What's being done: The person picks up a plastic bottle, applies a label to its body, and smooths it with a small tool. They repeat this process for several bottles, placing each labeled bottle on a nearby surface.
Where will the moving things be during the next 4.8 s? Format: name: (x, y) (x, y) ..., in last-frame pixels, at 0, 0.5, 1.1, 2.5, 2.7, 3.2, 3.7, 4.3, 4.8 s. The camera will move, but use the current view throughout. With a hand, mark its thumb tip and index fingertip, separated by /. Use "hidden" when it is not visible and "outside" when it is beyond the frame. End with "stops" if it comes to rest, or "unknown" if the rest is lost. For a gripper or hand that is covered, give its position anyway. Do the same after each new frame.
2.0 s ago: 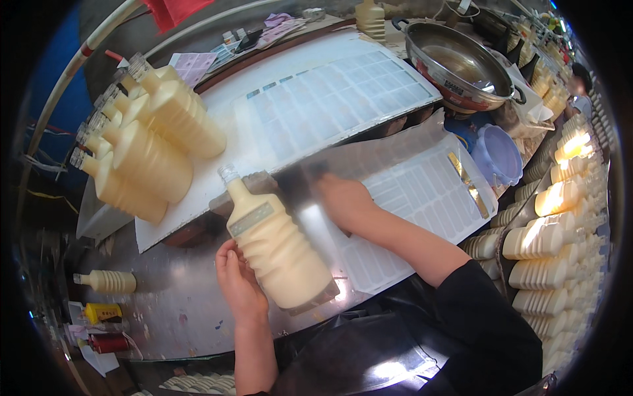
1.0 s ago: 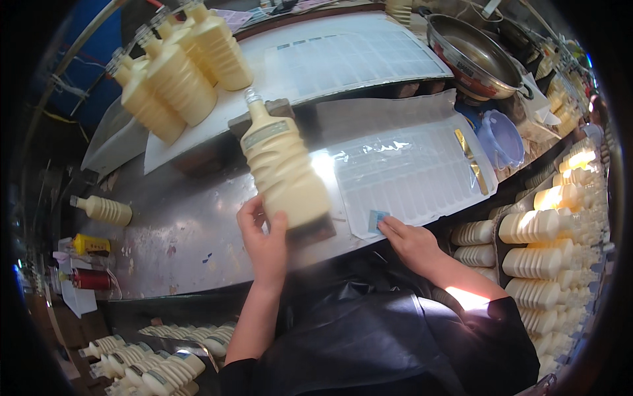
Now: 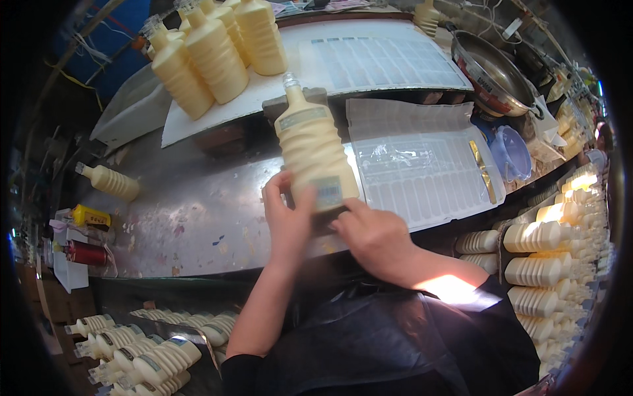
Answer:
small brown scraper: hidden (366, 233) (367, 234) (370, 235) (371, 234) (378, 218) (327, 182) (343, 172) (354, 171)
left hand: (306, 186)/(291, 175) (310, 198)/(287, 179) (314, 199)/(286, 178) (314, 201)/(288, 179) (315, 202)/(288, 179) (316, 202)/(289, 180) (306, 198)/(287, 179) (291, 197)/(287, 176) (312, 191)/(285, 175)
right hand: (338, 228)/(345, 214) (335, 192)/(348, 168) (334, 196)/(348, 172) (336, 198)/(348, 171) (337, 198)/(348, 172) (359, 169)/(352, 168) (347, 197)/(332, 187) (342, 176)/(350, 151) (354, 179)/(358, 157)

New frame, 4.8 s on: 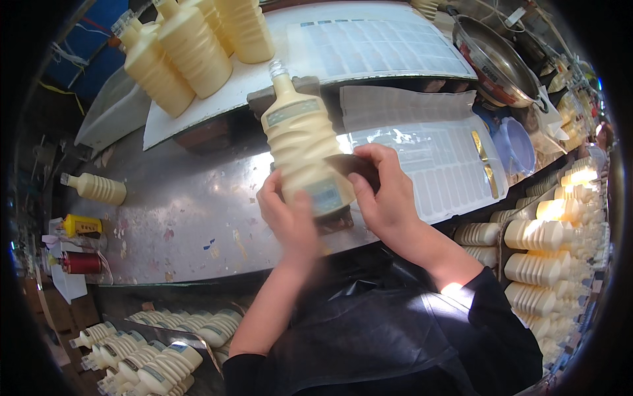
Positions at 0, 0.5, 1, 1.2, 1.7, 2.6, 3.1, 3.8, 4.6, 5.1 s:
cream ribbed bottle: (304, 147) (304, 147) (304, 147) (304, 147) (304, 147) (310, 156) (271, 233) outside outside hidden
small brown scraper: (353, 170) (340, 185) (327, 199) (354, 182) (348, 153) (338, 109) (339, 101) (298, 93) (312, 115) (376, 108)
left hand: (307, 191)/(277, 173) (276, 182)/(278, 170) (304, 184)/(276, 164) (307, 189)/(276, 166) (294, 192)/(273, 172) (287, 84)/(278, 79) (227, 190)/(215, 194) outside outside (77, 178)/(62, 196)
right hand: (352, 179)/(357, 154) (320, 235)/(307, 224) (331, 199)/(335, 180) (356, 179)/(360, 160) (335, 236)/(323, 232) (339, 102)/(336, 89) (333, 83)/(328, 72) (287, 76)/(280, 67) (301, 100)/(293, 90) (379, 102)/(366, 83)

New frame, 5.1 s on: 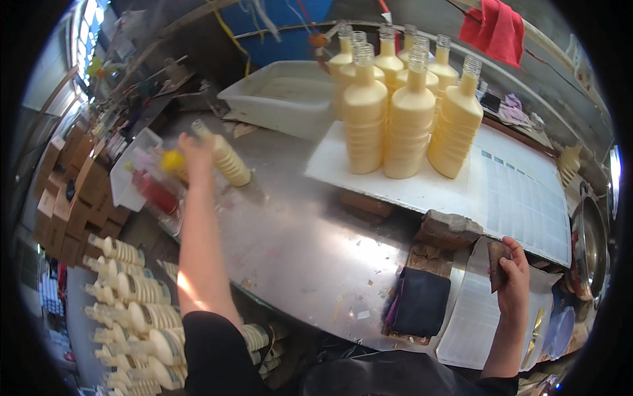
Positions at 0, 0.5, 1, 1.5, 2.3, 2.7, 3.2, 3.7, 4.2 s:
cream ribbed bottle: (226, 159) (234, 166) (417, 282) (434, 276) stops
small brown scraper: (497, 264) (488, 278) (440, 342) (445, 321) (492, 374) (484, 375) (486, 370) (488, 364) (490, 358)
translucent white cover sheet: (479, 313) (479, 313) (479, 313) (479, 313) (479, 313) (479, 313) (479, 313) (492, 310) (505, 296)
left hand: (211, 133)/(184, 133) (226, 136)/(213, 136) (449, 205)/(418, 205) (431, 292)/(416, 234) (406, 282)/(400, 239) (410, 278)/(402, 240) (419, 281)/(408, 241) (424, 285)/(408, 241) (419, 283)/(406, 240)
right hand: (502, 262)/(502, 239) (494, 276)/(496, 253) (426, 316)/(444, 272) (448, 282)/(443, 267) (515, 358)/(517, 357) (504, 362)/(509, 356) (438, 357)/(444, 353) (435, 357)/(438, 358) (513, 338)/(515, 339)

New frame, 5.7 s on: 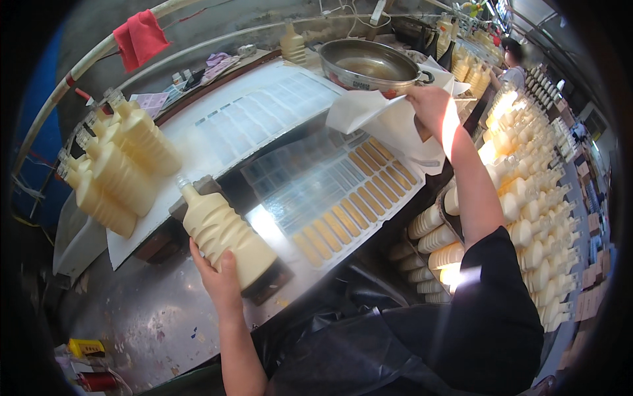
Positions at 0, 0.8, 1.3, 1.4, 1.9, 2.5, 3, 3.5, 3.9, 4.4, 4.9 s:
small brown scraper: (423, 127) (461, 81) (460, 55) (432, 60) (284, 162) hidden hidden (273, 164) (309, 132) (308, 105) (391, 56)
translucent white cover sheet: (388, 124) (394, 68) (426, 5) (411, 28) hidden hidden hidden hidden hidden hidden hidden
translucent white cover sheet: (262, 117) (262, 117) (262, 117) (262, 117) (262, 114) (259, 118) (261, 117) (259, 116) (278, 103) (282, 83) (341, 41)
left hand: (227, 253)/(193, 238) (227, 256)/(195, 239) (232, 264)/(196, 244) (233, 265)/(196, 247) (239, 265)/(198, 250) (244, 267)/(202, 249) (243, 264)/(201, 246) (241, 262)/(201, 244) (237, 264)/(198, 248) (232, 262)/(195, 247) (231, 257)/(196, 243)
right hand: (409, 98)/(408, 95) (443, 42)/(440, 38) (454, 24)/(457, 14) (421, 33)/(423, 17) (265, 149)/(266, 149) (257, 161)/(258, 161) (255, 167)/(254, 164) (252, 137)/(254, 137) (299, 100)/(306, 100) (303, 82)/(301, 81) (383, 30)/(374, 24)

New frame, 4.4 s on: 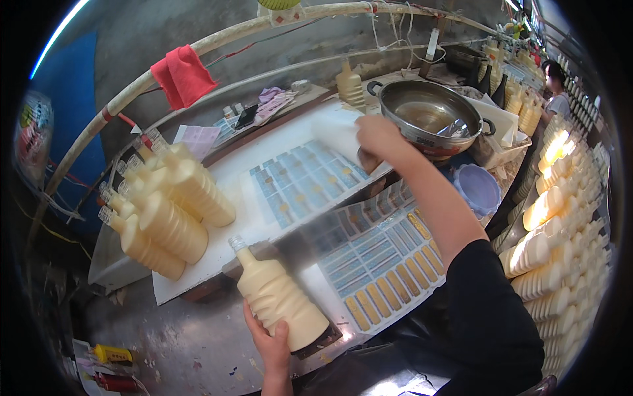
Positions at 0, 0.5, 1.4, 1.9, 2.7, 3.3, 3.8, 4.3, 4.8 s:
small brown scraper: (369, 159) (455, 109) (399, 159) (337, 303) (386, 291) (386, 296) (386, 301) (386, 306) (400, 302)
translucent white cover sheet: (341, 133) (404, 90) (505, 121) hidden hidden hidden hidden hidden hidden
left hand: (283, 321)/(245, 299) (282, 318)/(246, 296) (272, 320)/(242, 297) (276, 312)/(252, 290) (280, 311)/(245, 292) (277, 312)/(244, 294) (281, 311)/(247, 293) (279, 312)/(246, 293) (335, 333)/(336, 320)
right hand: (364, 134)/(361, 131) (447, 77)/(437, 69) (389, 125)/(381, 116) (296, 279)/(297, 257) (358, 274)/(352, 262) (375, 339)/(369, 324) (378, 337)/(370, 324) (365, 285)/(360, 273) (380, 277)/(376, 270)

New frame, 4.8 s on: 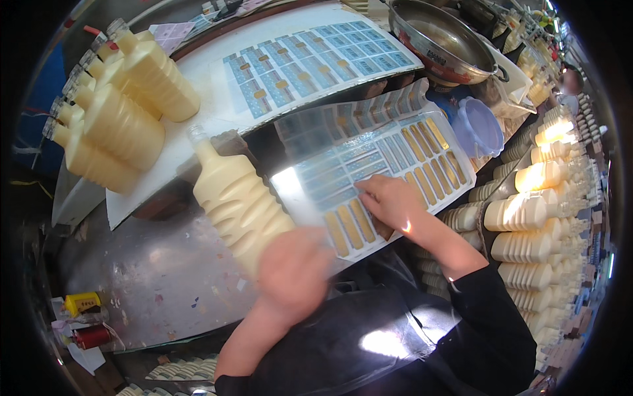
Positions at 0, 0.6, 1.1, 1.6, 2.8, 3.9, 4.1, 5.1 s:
small brown scraper: (384, 227) (371, 237) (359, 223) (358, 212) (366, 224) (301, 209) (293, 207) (286, 201)
narrow blue-gray strip label: hidden hidden (337, 196) (333, 196) (336, 203) (226, 191) (224, 184) (228, 181)
left hand: (311, 257)/(314, 240) (337, 238)/(335, 226) (342, 252)/(345, 243) (220, 236)/(223, 233) (240, 218)/(205, 197) (216, 202)/(212, 205) (216, 193)/(208, 201) (208, 193)/(202, 185)
right hand: (364, 194)/(359, 184) (356, 209)/(348, 196) (332, 201)/(333, 196) (319, 194)/(320, 191) (340, 207)/(341, 199) (249, 196)/(253, 186) (249, 180)/(257, 173) (244, 167)/(249, 168)

